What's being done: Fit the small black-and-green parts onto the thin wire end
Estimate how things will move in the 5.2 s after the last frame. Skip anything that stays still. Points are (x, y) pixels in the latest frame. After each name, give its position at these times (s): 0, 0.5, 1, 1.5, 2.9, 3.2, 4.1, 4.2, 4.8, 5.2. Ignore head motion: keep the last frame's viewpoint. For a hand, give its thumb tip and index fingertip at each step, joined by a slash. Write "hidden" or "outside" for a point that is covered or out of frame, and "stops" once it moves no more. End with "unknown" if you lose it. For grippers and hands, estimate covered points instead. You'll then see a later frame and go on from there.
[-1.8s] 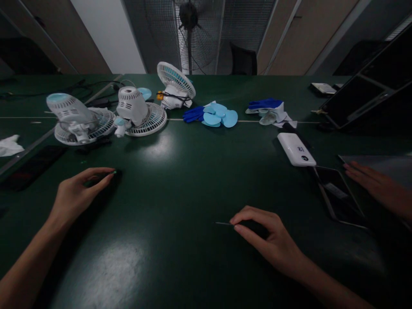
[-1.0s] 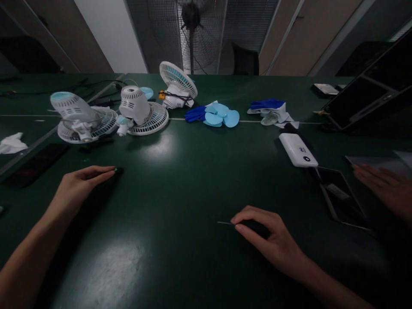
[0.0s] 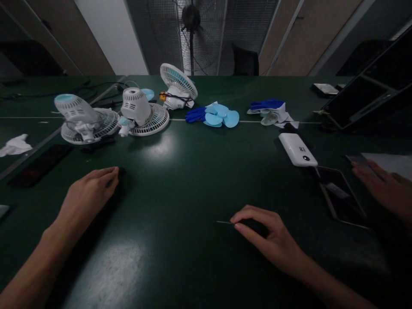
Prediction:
small black plastic housing: (120, 172) (176, 196) (207, 221) (205, 223) (122, 168) stops
tiny green circuit board: (143, 180) (176, 194) (207, 222) (207, 223) (111, 176) (110, 172) (122, 166) stops
left hand: (119, 179)/(120, 173) (169, 204)/(177, 197) (203, 227)/(212, 214) (206, 228)/(211, 222) (110, 183)/(110, 176) (110, 178)/(108, 173) (122, 170)/(118, 167) stops

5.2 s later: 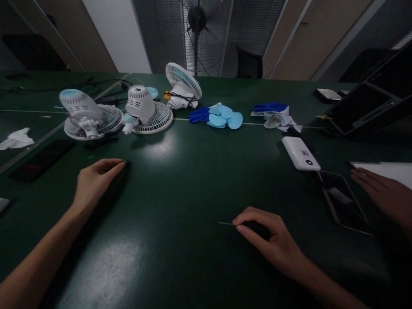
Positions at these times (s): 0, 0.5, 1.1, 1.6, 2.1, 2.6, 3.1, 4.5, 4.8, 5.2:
small black plastic housing: (126, 165) (126, 167) (132, 167) (209, 221) (209, 221) (213, 224) (144, 172) (121, 165) stops
tiny green circuit board: (125, 161) (125, 164) (131, 164) (209, 220) (211, 221) hidden hidden hidden hidden (110, 167)
left hand: (126, 165)/(123, 162) (125, 166)/(123, 165) (135, 172)/(134, 169) (209, 224)/(213, 220) (207, 226)/(213, 220) (208, 231)/(215, 225) (141, 177)/(144, 171) (109, 168)/(107, 160) stops

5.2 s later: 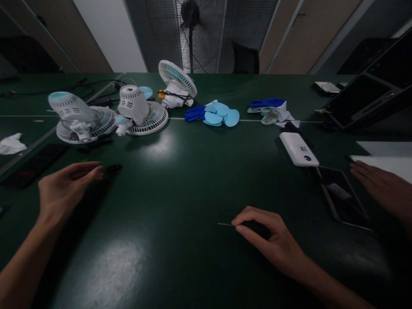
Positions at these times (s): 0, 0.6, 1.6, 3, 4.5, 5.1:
small black plastic housing: (115, 168) (115, 168) (115, 168) (114, 170) (208, 226) (211, 227)
tiny green circuit board: (103, 171) hidden (112, 165) (113, 168) (210, 226) hidden
left hand: (102, 170)/(99, 163) (105, 170)/(102, 160) (112, 171)/(111, 165) (113, 171)/(110, 168) (205, 231)/(212, 223) (206, 232)/(213, 223)

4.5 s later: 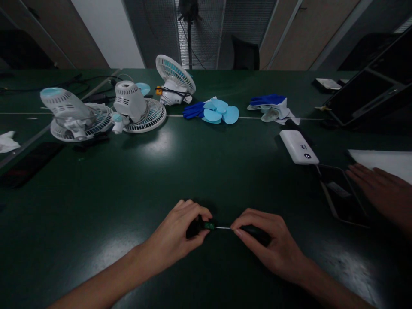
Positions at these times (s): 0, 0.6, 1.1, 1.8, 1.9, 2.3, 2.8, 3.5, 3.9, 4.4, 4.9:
small black plastic housing: (207, 226) (210, 226) (153, 179) (118, 167) stops
tiny green circuit board: (209, 226) hidden hidden (105, 176) (106, 175) (102, 166) (106, 165) (110, 162) (111, 163) (117, 162) (119, 164)
left hand: (204, 230)/(211, 222) (205, 232)/(212, 222) (147, 184)/(152, 178) (104, 182)/(103, 177) (106, 181)/(104, 176) (101, 171)/(98, 165) (108, 173)/(104, 163) (109, 167)/(107, 160) (112, 167)/(108, 159) (117, 167)/(115, 161) (120, 169)/(116, 164)
right hand: (236, 230)/(231, 233) (240, 224)/(235, 226) stops

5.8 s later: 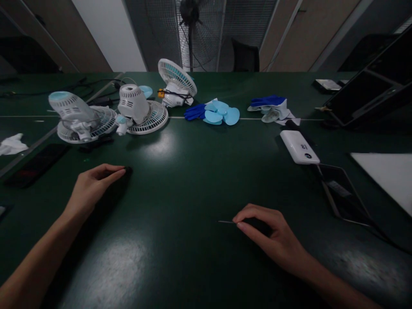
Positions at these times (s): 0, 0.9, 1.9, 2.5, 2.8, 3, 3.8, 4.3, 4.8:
thin screwdriver with dark handle: (248, 223) (244, 228) (244, 227) (244, 231) (248, 224) stops
small black plastic housing: (127, 171) (206, 223) (207, 230) (206, 230) (211, 230) (210, 233) (123, 169) stops
tiny green circuit board: (125, 168) (208, 223) (209, 229) (208, 230) hidden hidden hidden (109, 173) (109, 166)
left hand: (129, 172)/(126, 170) (204, 230)/(214, 209) (209, 238)/(215, 227) (209, 238)/(214, 230) (208, 238)/(214, 229) (204, 241)/(215, 233) (119, 178)/(115, 167) (109, 178)/(106, 175) (109, 170)/(106, 164)
right hand: (239, 224)/(233, 224) (234, 232)/(228, 229) (236, 231)/(230, 229) (235, 234)/(229, 234) (239, 226)/(235, 226) stops

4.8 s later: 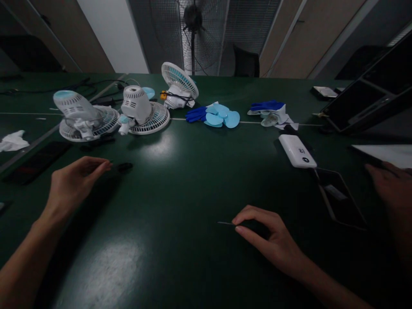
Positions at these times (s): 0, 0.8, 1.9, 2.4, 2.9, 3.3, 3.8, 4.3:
thin screwdriver with dark handle: (247, 225) (247, 225) (245, 226) (245, 228) (241, 227) (238, 233) (239, 234) (241, 230)
small black plastic housing: (126, 167) (126, 167) (141, 174) (205, 223) (205, 223) (205, 222) (207, 224) (210, 224)
tiny green circuit board: (111, 164) (125, 161) (140, 171) (208, 222) (207, 223) (207, 221) (209, 223) hidden
left hand: (111, 167)/(108, 162) (125, 166)/(124, 161) (144, 174)/(142, 170) (205, 228)/(212, 220) (206, 228)/(213, 221) (208, 232)/(212, 219) (206, 233)/(217, 219) (204, 231)/(217, 222)
right hand: (238, 227)/(233, 226) (237, 228)/(232, 226) (236, 228)/(232, 227) (235, 230)/(229, 229) (233, 230)/(227, 228) (235, 239)/(222, 233) (237, 240)/(224, 234) (236, 230)/(226, 227)

